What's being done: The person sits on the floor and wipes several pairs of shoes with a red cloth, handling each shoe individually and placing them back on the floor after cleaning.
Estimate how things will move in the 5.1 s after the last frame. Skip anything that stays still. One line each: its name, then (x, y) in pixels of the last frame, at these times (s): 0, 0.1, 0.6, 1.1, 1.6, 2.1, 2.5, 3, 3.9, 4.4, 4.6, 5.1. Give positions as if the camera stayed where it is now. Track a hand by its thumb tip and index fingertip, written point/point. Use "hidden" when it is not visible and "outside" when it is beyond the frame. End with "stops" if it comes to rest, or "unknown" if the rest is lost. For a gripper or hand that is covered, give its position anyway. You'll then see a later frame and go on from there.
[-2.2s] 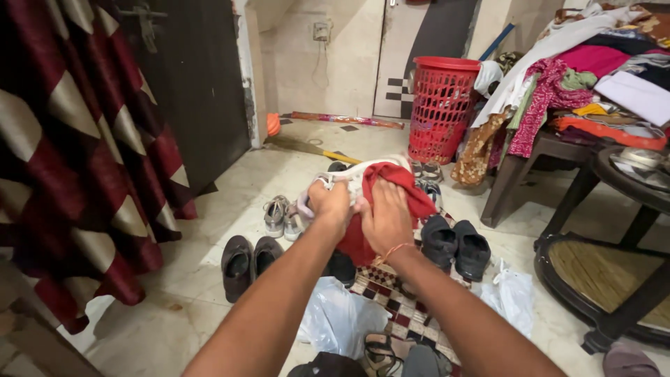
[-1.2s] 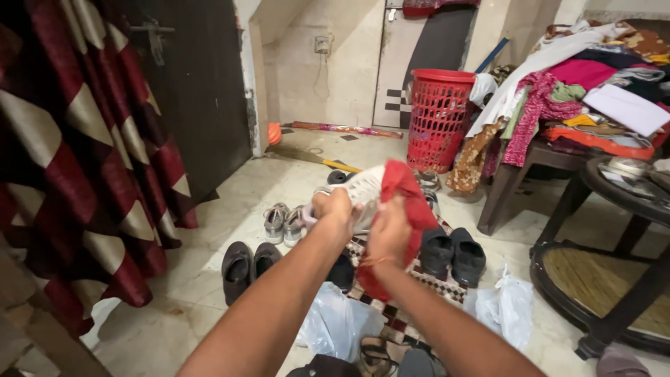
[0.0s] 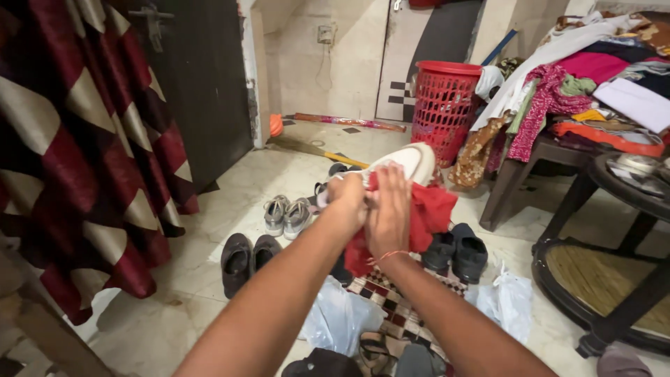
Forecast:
white sneaker with beige trim: (382, 173) (381, 170) (368, 185) (365, 171) (363, 182) (333, 204) (346, 205) (375, 203) (488, 218) (632, 311) outside outside
red cloth: (412, 218) (409, 215) (383, 218) (363, 210) (368, 226) (414, 240) (413, 273) stops
left hand: (357, 176)/(357, 174) (350, 172)/(353, 172) (339, 178)/(341, 175) (336, 173)/(339, 171) (341, 183)/(342, 179) (319, 191)/(305, 182) (331, 189)/(326, 186) (364, 187)/(360, 180) (484, 197)/(473, 189) (619, 281)/(602, 273) outside outside
right hand: (377, 194)/(381, 170) (373, 206)/(373, 176) (404, 207)/(399, 183) (380, 189)/(387, 187) (403, 195)/(405, 198) (447, 226)/(464, 215) (382, 209)/(389, 208) (408, 206)/(416, 211) (522, 232)/(527, 227) outside outside outside

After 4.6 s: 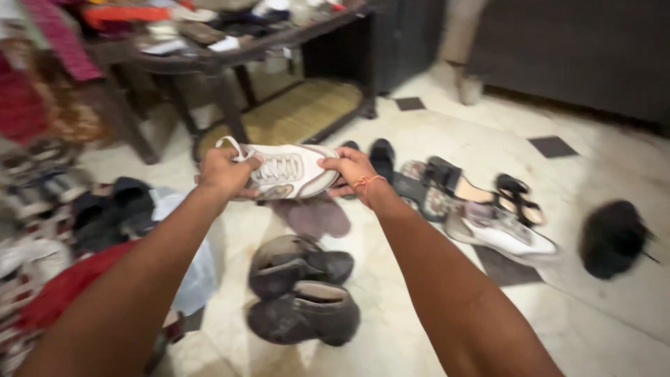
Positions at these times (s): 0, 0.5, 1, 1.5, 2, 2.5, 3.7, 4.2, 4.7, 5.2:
white sneaker with beige trim: (283, 172) (400, 200) (407, 226) (391, 228) hidden hidden hidden hidden hidden hidden
red cloth: (68, 285) (68, 285) (68, 285) (68, 285) (68, 285) (68, 285) (58, 301) (24, 323) (24, 319) (62, 314)
white ballet flat: (42, 260) (42, 260) (42, 260) (42, 260) (42, 260) (42, 260) (42, 260) (42, 260) (42, 260) (43, 274)
left hand: (262, 159)/(257, 161) (388, 204)/(376, 177) (361, 223)/(354, 208) (217, 179)/(212, 171) (29, 208)/(29, 210) outside outside outside (52, 326)/(51, 311) (89, 302)/(69, 289)
right hand: (321, 162)/(326, 160) (437, 204)/(440, 201) (439, 244)/(451, 247) (378, 181)/(390, 172) (167, 165)/(168, 150) (132, 261)/(127, 245) (112, 312)/(116, 285) (111, 307)/(101, 291) (98, 315)/(83, 293) (98, 323)/(109, 307)

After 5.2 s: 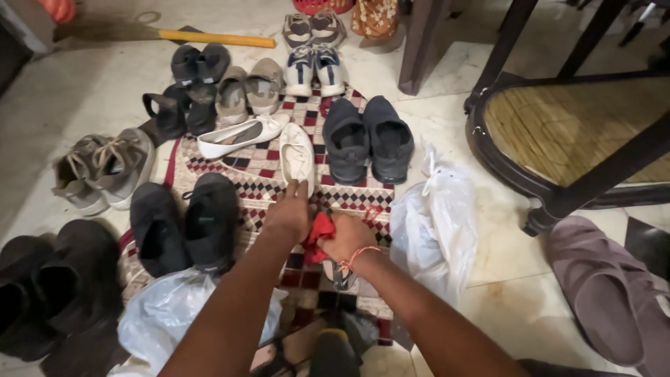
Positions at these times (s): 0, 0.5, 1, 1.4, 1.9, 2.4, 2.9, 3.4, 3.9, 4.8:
red cloth: (319, 235) (317, 229) (367, 158) (353, 173) (368, 134) (366, 113) (356, 140) (407, 98) (327, 22) (389, 105)
white ballet flat: (297, 158) (263, 160) (232, 153) (287, 75) outside outside (417, 36) (239, 40) (267, 60) (306, 88)
left hand: (313, 207)/(304, 182) (298, 204)/(283, 193) (254, 184)/(241, 171) (250, 156)/(260, 136) (310, 140)/(325, 99) (321, 51)/(246, 0) (342, 74)/(221, 1) (266, 79)/outside (285, 42)/outside (327, 104)/(275, 53)
right hand: (319, 241)/(330, 227) (331, 234)/(337, 221) (369, 181)/(389, 157) (351, 142)/(358, 138) (382, 82)/(384, 95) (407, 52)/(395, 54) (349, 94)/(352, 86) (478, 42)/(484, 51) (293, 142)/(233, 31) (417, 153)/(398, 75)

